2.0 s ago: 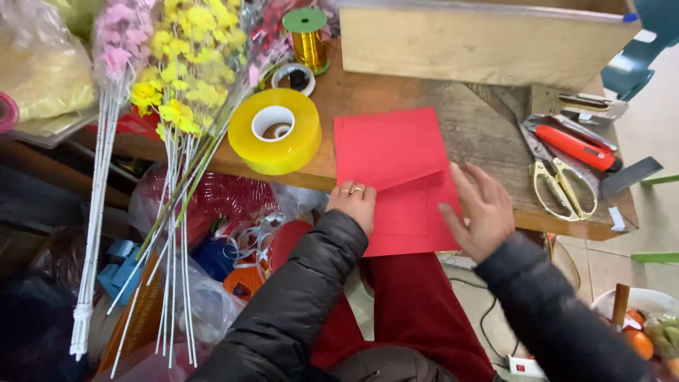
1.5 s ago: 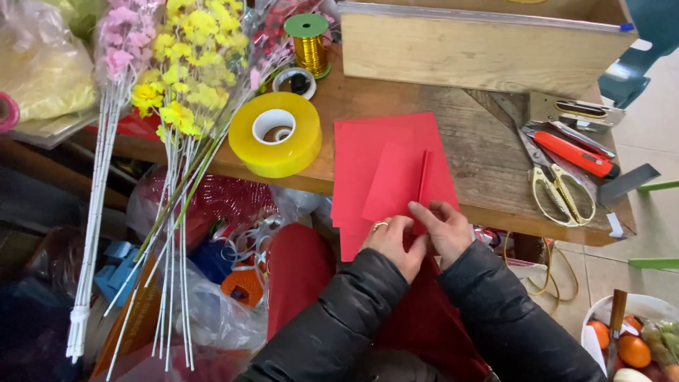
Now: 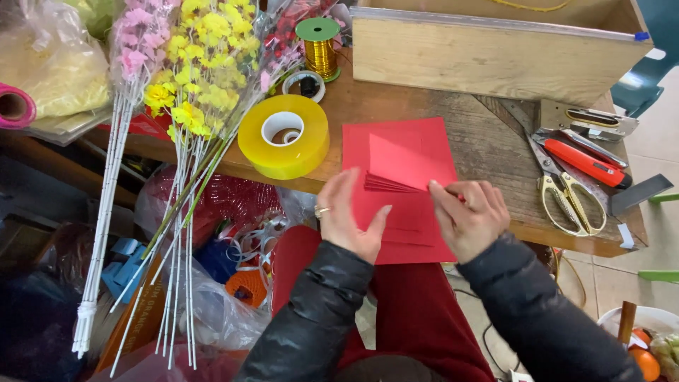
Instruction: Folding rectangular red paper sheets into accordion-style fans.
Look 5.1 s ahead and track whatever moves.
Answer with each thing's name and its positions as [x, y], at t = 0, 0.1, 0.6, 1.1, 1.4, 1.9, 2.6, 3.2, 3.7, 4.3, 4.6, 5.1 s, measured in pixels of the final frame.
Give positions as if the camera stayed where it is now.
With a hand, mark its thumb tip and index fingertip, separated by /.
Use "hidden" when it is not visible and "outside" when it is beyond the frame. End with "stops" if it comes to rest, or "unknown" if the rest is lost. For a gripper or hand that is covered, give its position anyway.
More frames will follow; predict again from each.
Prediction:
accordion-folded red paper sheet: [402, 170] [400, 174] [404, 182] [403, 179] [403, 180] [404, 179] [404, 180] [402, 181] [396, 181] stops
left hand: [392, 204]/[360, 172] [396, 204]/[389, 177] [393, 197]/[398, 188] [391, 195]/[392, 184] [393, 194]/[391, 185] [392, 192]/[392, 184] [372, 193]/[373, 187] [372, 194]/[373, 190] [373, 194]/[374, 191] [397, 207]/[383, 187] [398, 208]/[382, 187] [428, 220]/[414, 191]
right hand: [435, 197]/[430, 190] [433, 193]/[427, 187] [422, 195]/[418, 191] [419, 184]/[417, 179] [418, 182]/[416, 178] [424, 185]/[418, 181] [430, 181]/[421, 174] [436, 186]/[413, 178] [390, 209]/[385, 191] [403, 206]/[392, 190] [440, 201]/[432, 187] [441, 202]/[433, 186]

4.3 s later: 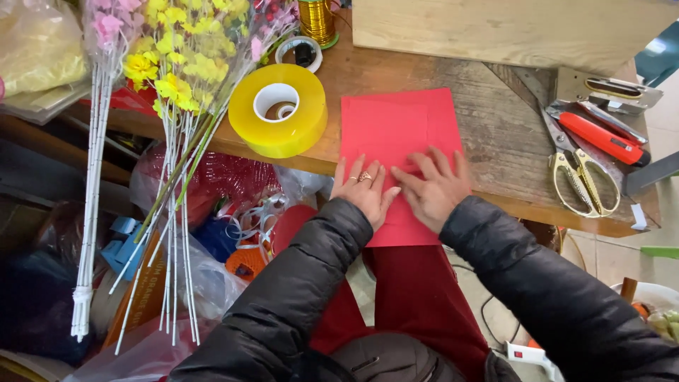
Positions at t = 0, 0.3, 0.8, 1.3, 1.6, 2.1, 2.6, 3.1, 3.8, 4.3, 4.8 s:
accordion-folded red paper sheet: [398, 163] [400, 163] [398, 162] [398, 164] [406, 163] [423, 173] [401, 167] stops
left hand: [398, 190]/[384, 168] [400, 191]/[383, 168] [431, 204]/[417, 172] [374, 202]/[367, 174] [390, 184]/[390, 154] [422, 203]/[411, 183] [413, 188]/[417, 158] [387, 170]/[393, 163] [385, 172]/[379, 162] stops
right hand: [404, 189]/[393, 171] [444, 184]/[436, 168] [445, 184]/[438, 167] [446, 184]/[439, 167] [447, 188]/[452, 152] [407, 188]/[412, 182] [430, 178]/[426, 166] [421, 178]/[419, 162] [420, 161]/[418, 154] [420, 162]/[417, 158] [418, 166]/[417, 160]

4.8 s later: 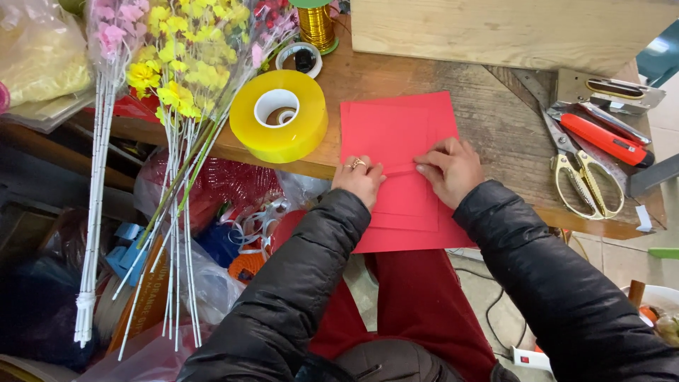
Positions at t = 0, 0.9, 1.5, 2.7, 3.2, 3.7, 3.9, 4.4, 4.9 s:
accordion-folded red paper sheet: [399, 167] [392, 168] [399, 170] [396, 171] [416, 182] [430, 163] [410, 189] [413, 177] [406, 185]
left hand: [386, 175]/[381, 168] [356, 182]/[369, 165] [371, 186]/[384, 175] [364, 207]/[364, 173] unknown
right hand: [420, 167]/[418, 161] [419, 166]/[410, 161] [407, 183]/[407, 166] [440, 182]/[433, 160] [446, 198]/[454, 162] [418, 190]/[425, 181] [434, 185]/[435, 174] [436, 183]/[428, 173] [419, 183]/[418, 175]

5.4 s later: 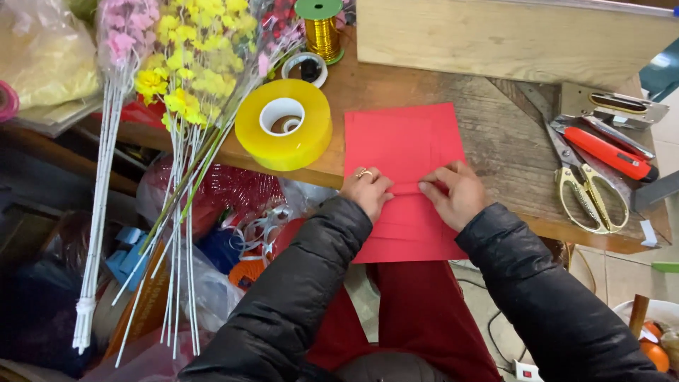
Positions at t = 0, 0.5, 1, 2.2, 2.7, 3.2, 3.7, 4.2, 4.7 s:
accordion-folded red paper sheet: [404, 188] [406, 189] [408, 187] [402, 188] [387, 225] [413, 244] [423, 251] [428, 262] [431, 269]
left hand: [394, 197]/[389, 187] [394, 192]/[391, 187] [392, 191]/[393, 186] [384, 215]/[380, 189] [394, 218]/[383, 220] [432, 267]/[413, 264] [427, 267]/[422, 245] [417, 269]/[415, 248] [422, 275]/[422, 255]
right hand: [424, 184]/[424, 180] [424, 192]/[425, 185] [427, 195]/[427, 182] [430, 199]/[431, 188] [407, 240]/[406, 229] [419, 253]/[418, 215] [428, 256]/[426, 239] [431, 273]/[420, 248] [429, 284]/[429, 263]

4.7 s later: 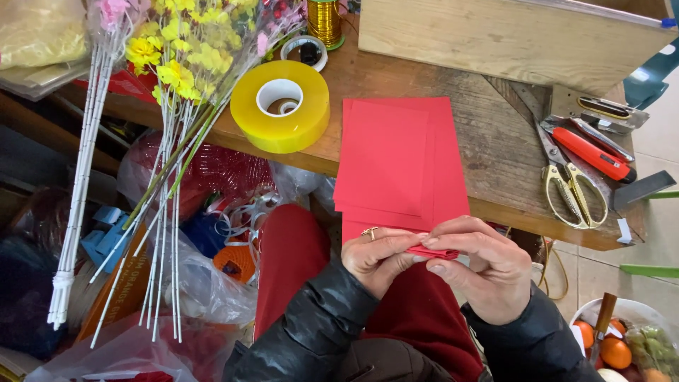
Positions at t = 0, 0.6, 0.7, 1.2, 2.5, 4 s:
accordion-folded red paper sheet: [430, 251] [429, 252] [430, 254] [429, 262] [380, 229] [398, 265]
left hand: [419, 258]/[421, 238] [420, 272]/[424, 252] [423, 274]/[429, 266] [420, 273]/[437, 260] [368, 213]/[383, 204] [416, 240]/[410, 238]
right hand: [429, 265]/[430, 244] [439, 266]/[426, 234] [447, 263]/[428, 237] [450, 254]/[428, 235] [404, 258]/[397, 248] [408, 225]/[418, 230]

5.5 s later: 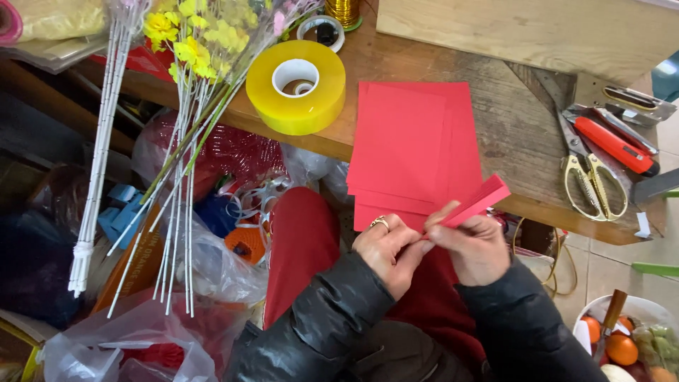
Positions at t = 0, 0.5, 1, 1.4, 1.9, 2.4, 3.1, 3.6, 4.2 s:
accordion-folded red paper sheet: [451, 221] [426, 202] [428, 150] [423, 153] [422, 151] [422, 154] [428, 167] [428, 177] [389, 178]
left hand: [427, 245]/[418, 248] [399, 216]/[389, 225] [405, 154]/[409, 151] [405, 154]/[404, 154] [402, 151]/[401, 145] [405, 159]/[398, 151] [410, 172]/[413, 159] [422, 192]/[408, 118] [394, 162]/[379, 167]
right hand: [434, 229]/[441, 226] [467, 218]/[480, 170] [452, 158]/[450, 156] [444, 155]/[442, 152] [442, 147]/[442, 141] [442, 154]/[443, 146] [452, 171]/[446, 159] [434, 190]/[433, 179] [417, 208]/[419, 208]

